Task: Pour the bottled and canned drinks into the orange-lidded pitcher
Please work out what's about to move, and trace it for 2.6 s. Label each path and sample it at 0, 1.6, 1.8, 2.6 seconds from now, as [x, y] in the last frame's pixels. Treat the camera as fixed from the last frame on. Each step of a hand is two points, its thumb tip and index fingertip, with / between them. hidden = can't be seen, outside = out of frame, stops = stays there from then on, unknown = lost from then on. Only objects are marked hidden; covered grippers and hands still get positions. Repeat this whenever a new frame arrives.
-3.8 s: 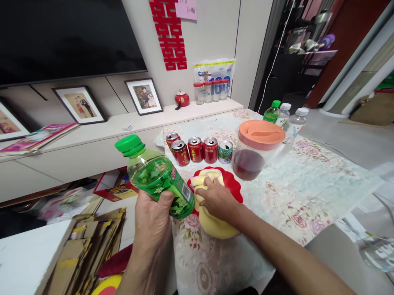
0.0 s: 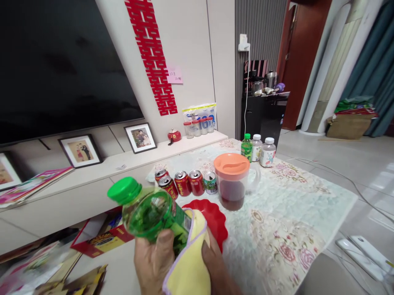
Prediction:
green tea bottle with green cap: [157, 217] hidden [197, 224] [182, 227]
yellow cloth with purple trim: hidden [214, 223] [223, 227] [207, 238]

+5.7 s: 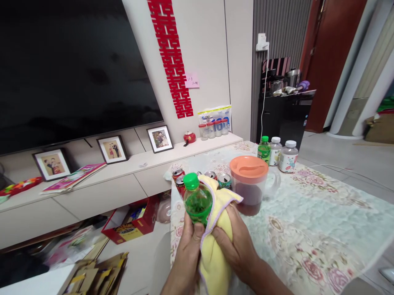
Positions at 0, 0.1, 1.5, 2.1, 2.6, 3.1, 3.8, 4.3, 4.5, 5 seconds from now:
green tea bottle with green cap: hidden [191, 199] hidden [193, 197] [216, 212] [207, 207] [194, 199] [212, 205] [217, 212] [206, 201]
yellow cloth with purple trim: [217, 234] [212, 234] [223, 236] [212, 240] [234, 229] [220, 234] [219, 248] [228, 242] [234, 238] [223, 241]
right hand: [214, 224]/[215, 197] [210, 225]/[209, 200] [220, 223]/[224, 196] [210, 227]/[208, 202] [232, 224]/[234, 200] [218, 225]/[217, 200] [212, 227]/[207, 206] [226, 217]/[223, 193] [233, 215]/[231, 193] [218, 219]/[215, 196]

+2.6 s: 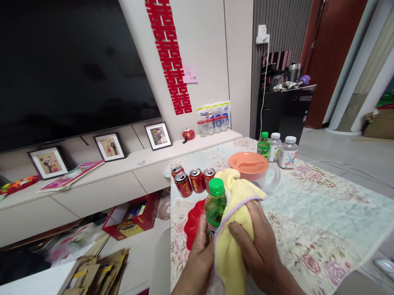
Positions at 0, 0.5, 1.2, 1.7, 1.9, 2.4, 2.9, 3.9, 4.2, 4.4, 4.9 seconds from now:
green tea bottle with green cap: [215, 209] [207, 204] [194, 196] [212, 202] [217, 209] [205, 198] [200, 196] [220, 206] [211, 195] [199, 190] [209, 191]
yellow cloth with purple trim: [234, 225] [220, 231] [219, 245] [228, 239] [234, 235] [223, 238] [223, 242] [235, 235] [225, 235] [220, 238] [223, 237]
right hand: [232, 221]/[234, 197] [217, 222]/[217, 197] [212, 224]/[207, 203] [226, 214]/[223, 189] [233, 211]/[231, 190] [218, 216]/[215, 192] [214, 221]/[210, 200] [235, 210]/[234, 190] [224, 214]/[223, 194] [215, 220]/[209, 207] [221, 217]/[218, 198]

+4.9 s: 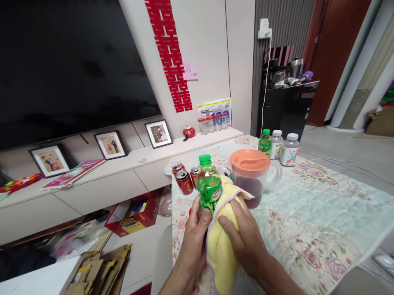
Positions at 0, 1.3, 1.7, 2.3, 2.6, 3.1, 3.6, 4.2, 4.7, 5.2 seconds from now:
green tea bottle with green cap: [209, 188] [221, 217] [203, 197] [195, 191] [197, 191] [197, 191] [206, 201] [223, 218] [200, 199] [196, 196]
yellow cloth with purple trim: [224, 234] [242, 246] [215, 250] [216, 252] [221, 251] [219, 236] [230, 217] [244, 240] [215, 246] [221, 248]
left hand: [208, 205]/[201, 192] [215, 228]/[211, 208] [200, 211]/[192, 197] [197, 208]/[187, 193] [198, 205]/[190, 191] [201, 212]/[187, 194] [222, 229]/[206, 204] [225, 242]/[215, 209] [205, 215]/[192, 194] [202, 212]/[190, 193]
right hand: [221, 214]/[219, 195] [234, 202]/[223, 185] [212, 219]/[206, 198] [211, 219]/[209, 200] [212, 217]/[205, 205] [217, 213]/[213, 208] [225, 234]/[233, 200] [238, 205]/[223, 189] [215, 213]/[207, 197] [212, 213]/[202, 210]

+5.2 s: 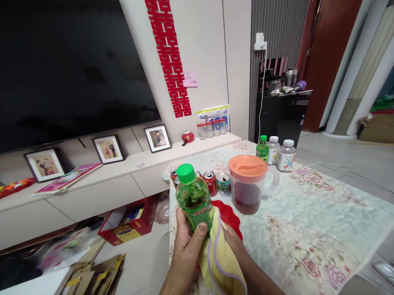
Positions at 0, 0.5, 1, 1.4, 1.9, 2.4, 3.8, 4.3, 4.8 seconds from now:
green tea bottle with green cap: [196, 202] [185, 197] [184, 202] [201, 209] [238, 220] [317, 245] [274, 155] stops
yellow cloth with purple trim: [220, 256] [215, 261] [271, 256] [267, 260] [270, 237] stops
left hand: [201, 219]/[190, 198] [194, 211]/[185, 196] [192, 211]/[183, 200] [207, 219]/[196, 203] unknown
right hand: [211, 219]/[202, 216] [208, 230]/[200, 226] [254, 236]/[257, 233] [270, 245]/[260, 227] [251, 261]/[255, 200] [320, 237]/[335, 179] [269, 151]/[277, 145] [271, 156]/[280, 147] [285, 170]/[278, 173]

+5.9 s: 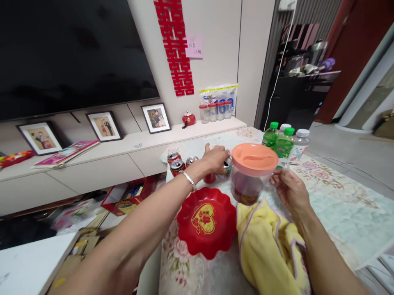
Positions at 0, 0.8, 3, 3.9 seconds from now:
green drink can: [227, 166] [206, 210] [209, 210] [207, 208]
clear pitcher with orange lid: [251, 174] [251, 174] [259, 176] [263, 179]
left hand: [223, 172]/[225, 164] [208, 215]/[209, 192] [211, 213]/[199, 197] [212, 210]/[199, 194]
right hand: [280, 170]/[275, 174] [287, 171]/[282, 176] [292, 164]/[307, 175] [312, 157]/[337, 171]

